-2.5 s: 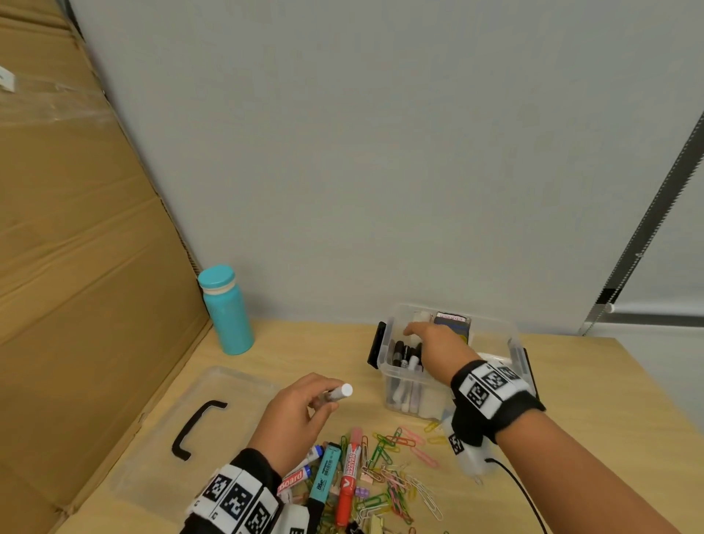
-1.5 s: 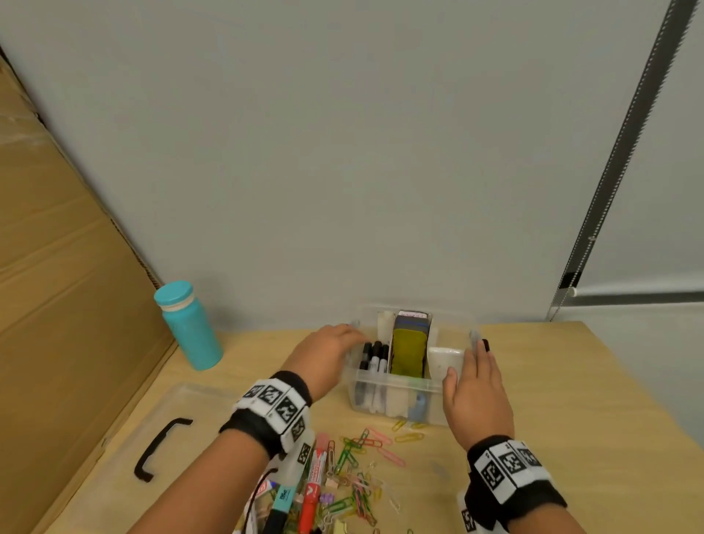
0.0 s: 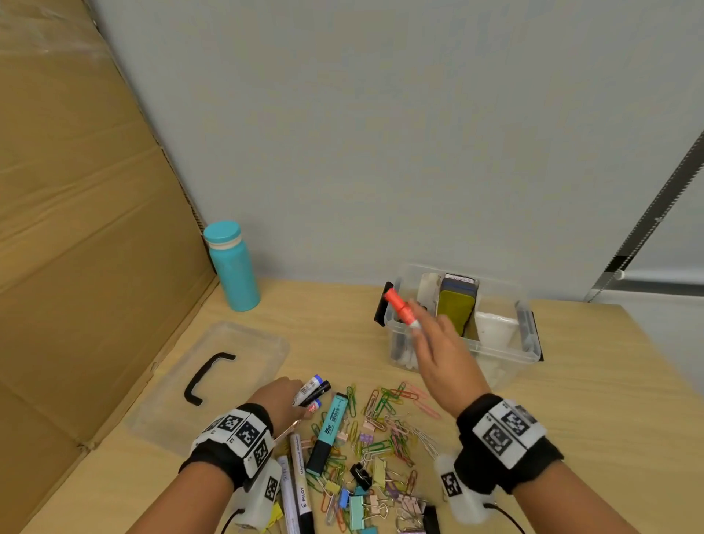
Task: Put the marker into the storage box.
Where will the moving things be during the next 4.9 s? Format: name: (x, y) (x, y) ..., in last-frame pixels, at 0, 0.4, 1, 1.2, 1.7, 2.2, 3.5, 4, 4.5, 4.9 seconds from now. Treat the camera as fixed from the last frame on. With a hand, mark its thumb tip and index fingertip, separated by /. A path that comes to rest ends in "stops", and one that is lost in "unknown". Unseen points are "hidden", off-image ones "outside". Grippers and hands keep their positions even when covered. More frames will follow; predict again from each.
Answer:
red marker: (405, 312) (422, 282) (423, 317) (424, 328) stops
white marker with blue cap: (308, 390) (308, 368) (315, 353) (323, 346) (360, 339) (321, 353) (415, 320) stops
slim black marker: (316, 394) (323, 357) (336, 340) (339, 330) (392, 330) (419, 281) (407, 314) stops
teal highlighter: (328, 432) (328, 432) (328, 432) (328, 432) (328, 432) (328, 432) (328, 432) (328, 432) (328, 432) (338, 406)
blue whiteboard marker with red label: (299, 420) (299, 420) (299, 420) (299, 420) (299, 420) (299, 420) (299, 420) (299, 420) (306, 412) (302, 381)
left hand: (312, 407)/(304, 397) (307, 375)/(304, 372) (318, 358)/(320, 355) (332, 354)/(328, 357) (372, 348)/(375, 345) (337, 355)/(339, 349) (393, 300)/(427, 288) (296, 405)/(303, 395) (301, 415)/(298, 412) (301, 387)/(301, 381)
right hand: (411, 329)/(408, 296) (434, 278)/(428, 271) (417, 298)/(418, 303) (436, 288)/(428, 279) (408, 314)/(399, 308) (421, 266)/(417, 260) (488, 330)/(510, 326) (474, 342)/(485, 313) (347, 423)/(325, 404) (350, 405)/(346, 391)

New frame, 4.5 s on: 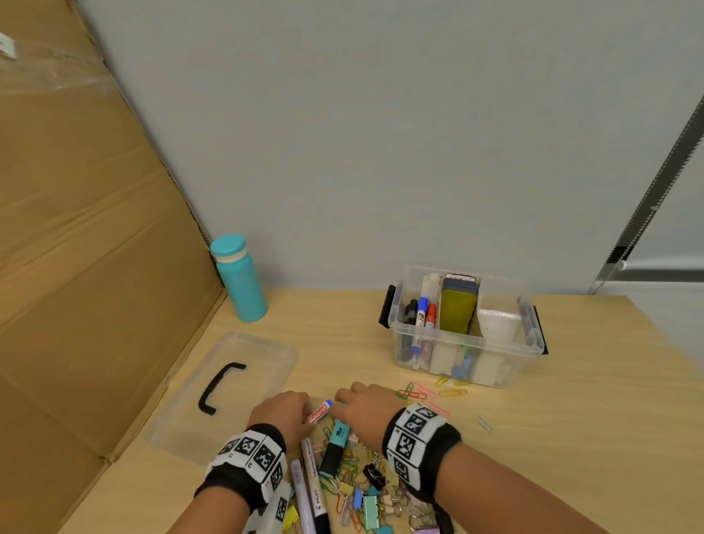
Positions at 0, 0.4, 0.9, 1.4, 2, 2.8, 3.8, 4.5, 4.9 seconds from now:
teal highlighter: (334, 447) (347, 407) (432, 280) (410, 305) (404, 315) stops
blue whiteboard marker with red label: (317, 415) (311, 385) (317, 368) (304, 366) (313, 367) (427, 287) (416, 323) stops
white marker with black cap: (313, 484) (313, 484) (313, 484) (313, 484) (313, 484) (313, 484) (321, 501) (413, 285) (424, 303)
white marker with black cap: (301, 499) (301, 499) (301, 499) (301, 499) (301, 499) hidden (312, 532) (330, 391) (324, 374)
left hand: (312, 418)/(309, 415) (311, 391)/(311, 385) (315, 374)/(316, 367) (303, 375)/(302, 367) (312, 376)/(312, 367) (334, 363)/(343, 343) (307, 505)/(323, 495) (316, 402)/(321, 396) (311, 385)/(318, 380)
right hand: (357, 424)/(335, 407) (360, 406)/(355, 392) (436, 271)/(436, 268) (418, 296)/(415, 298) (428, 293)/(415, 286) (431, 285)/(430, 272) (326, 445)/(307, 442) (433, 281)/(429, 271) (431, 301)/(420, 298)

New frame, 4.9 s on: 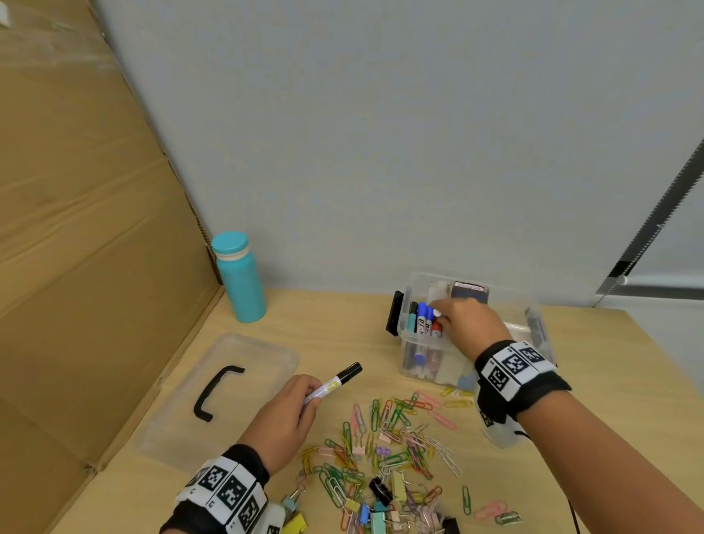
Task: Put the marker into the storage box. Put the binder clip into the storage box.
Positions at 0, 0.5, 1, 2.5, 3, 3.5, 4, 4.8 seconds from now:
white marker with black cap: (438, 315) hidden hidden (429, 331) stops
white marker with black cap: (331, 384) (334, 387) (436, 315) (438, 334) stops
black binder clip: (381, 491) (381, 491) (381, 491) (381, 486) (373, 478) (390, 479) (388, 479) (388, 452)
large black binder clip: (450, 526) (450, 526) (450, 526) (450, 526) (450, 526) (450, 526) outside (499, 313)
pale yellow binder clip: (398, 486) (398, 486) (398, 486) (398, 486) (398, 486) (398, 485) (398, 485) (401, 452)
left hand: (319, 396)/(325, 391) (320, 404)/(331, 381) (428, 339)/(425, 304) (399, 497)/(387, 466) (383, 494)/(384, 459) (407, 488)/(408, 466) (406, 497)/(404, 469) (413, 463)/(407, 439)
right hand: (443, 313)/(431, 308) (448, 320)/(423, 310) (508, 340)/(528, 324) (427, 520)/(428, 497) (447, 478)/(437, 476) outside/(446, 521) outside/(459, 523) (508, 303)/(511, 306)

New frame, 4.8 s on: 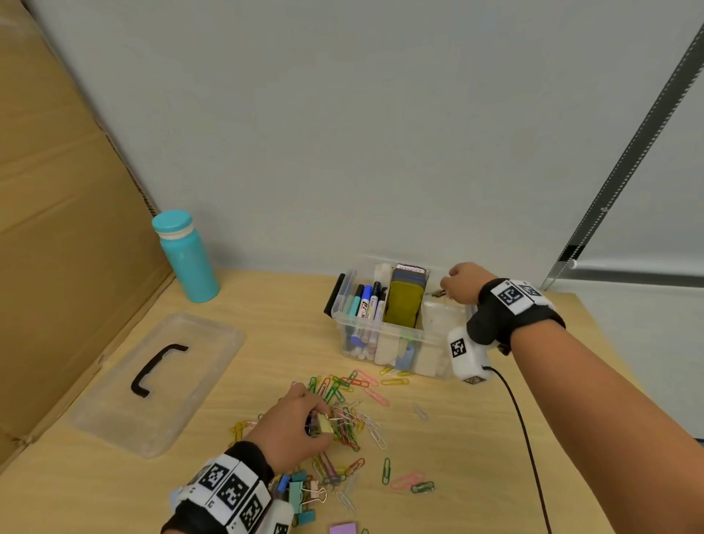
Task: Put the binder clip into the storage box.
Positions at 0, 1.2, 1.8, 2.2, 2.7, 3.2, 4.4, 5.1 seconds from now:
large mint binder clip: (295, 495) (295, 495) (295, 495) (295, 495) (295, 495) (295, 495) (275, 431) (293, 415)
large purple binder clip: (342, 528) (342, 528) (342, 528) (342, 528) (342, 528) (342, 528) (342, 528) (366, 491)
tiny purple binder clip: hidden hidden (313, 420) (314, 422) (338, 386) hidden hidden hidden
left hand: (333, 434)/(333, 411) (450, 266)/(444, 261) (284, 421)/(294, 411) (284, 423)/(294, 412) (290, 399)/(289, 393) (236, 389)/(247, 394) (282, 436)/(277, 442) (302, 419)/(294, 426)
right hand: (445, 282)/(451, 285) (468, 332)/(479, 307) (394, 370)/(388, 350) (324, 410)/(309, 408) (338, 390)/(340, 390) (328, 409)/(315, 401) (340, 454)/(337, 457) (359, 501)/(354, 467)

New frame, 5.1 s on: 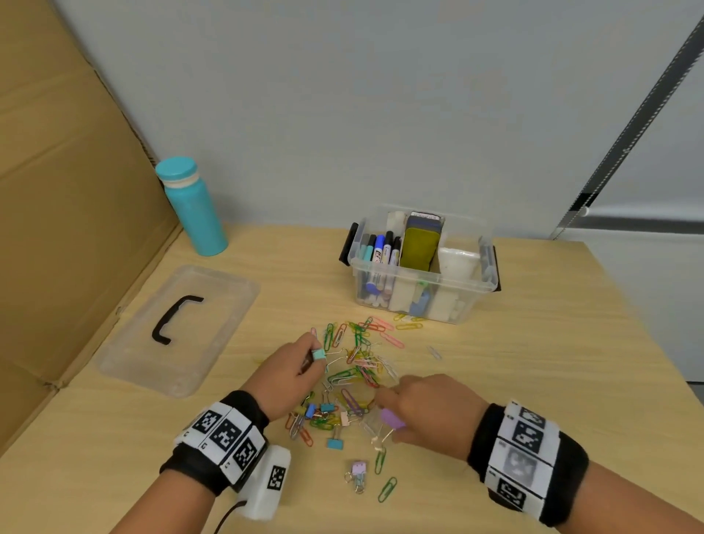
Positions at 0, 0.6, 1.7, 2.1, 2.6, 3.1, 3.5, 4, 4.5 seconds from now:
large mint binder clip: (318, 355) (336, 320) hidden hidden hidden hidden hidden hidden hidden
large purple binder clip: (392, 418) (470, 222) hidden hidden hidden hidden hidden hidden hidden
small lilac binder clip: (359, 469) (359, 469) (359, 469) (359, 469) (359, 469) (359, 469) (359, 445) (360, 415) hidden
bright yellow binder clip: hidden hidden hidden hidden hidden (245, 430) (242, 429) (234, 432) (184, 391)
left hand: (326, 358)/(321, 363) (343, 323)/(337, 328) (451, 230)/(448, 223) (454, 247)/(457, 231) (432, 226)/(447, 223) (260, 389)/(270, 377) (244, 438)/(264, 414) (246, 440)/(253, 423) (216, 385)/(218, 369)
right hand: (386, 426)/(379, 398) (463, 228)/(478, 216) (487, 270)/(495, 248) (486, 271)/(494, 246) (488, 268)/(497, 246) (400, 335)/(396, 328) (347, 466)/(357, 447) (355, 401)/(356, 396) (347, 418)/(339, 403)

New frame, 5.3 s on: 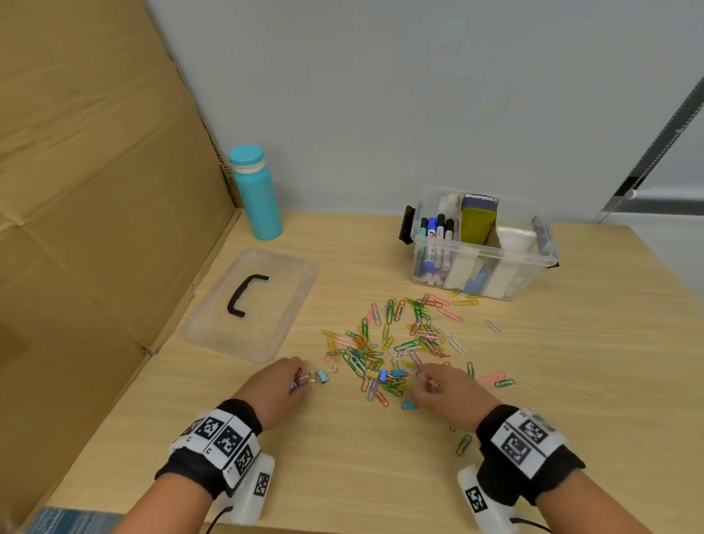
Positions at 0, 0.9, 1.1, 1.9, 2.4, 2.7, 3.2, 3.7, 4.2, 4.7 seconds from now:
periwinkle binder clip: (296, 383) (334, 329) (384, 293) (410, 289) hidden hidden hidden hidden hidden hidden
small light blue binder clip: (321, 375) (353, 324) (408, 286) (433, 281) (518, 218) hidden hidden hidden hidden hidden
left hand: (309, 382)/(302, 382) (356, 328)/(345, 316) (409, 294)/(398, 283) (436, 287)/(425, 281) (519, 219)/(510, 208) (524, 218)/(516, 196) (519, 191)/(523, 179) (364, 330)/(369, 313) (353, 364)/(365, 338) (377, 371)/(383, 363)
right hand: (410, 387)/(426, 396) (435, 375)/(451, 379) (505, 320)/(505, 315) (528, 200)/(523, 200) (542, 245)/(548, 222) (541, 247)/(549, 222) (541, 245)/(548, 224) (527, 268)/(535, 245) (461, 387)/(465, 369) (408, 360)/(385, 351)

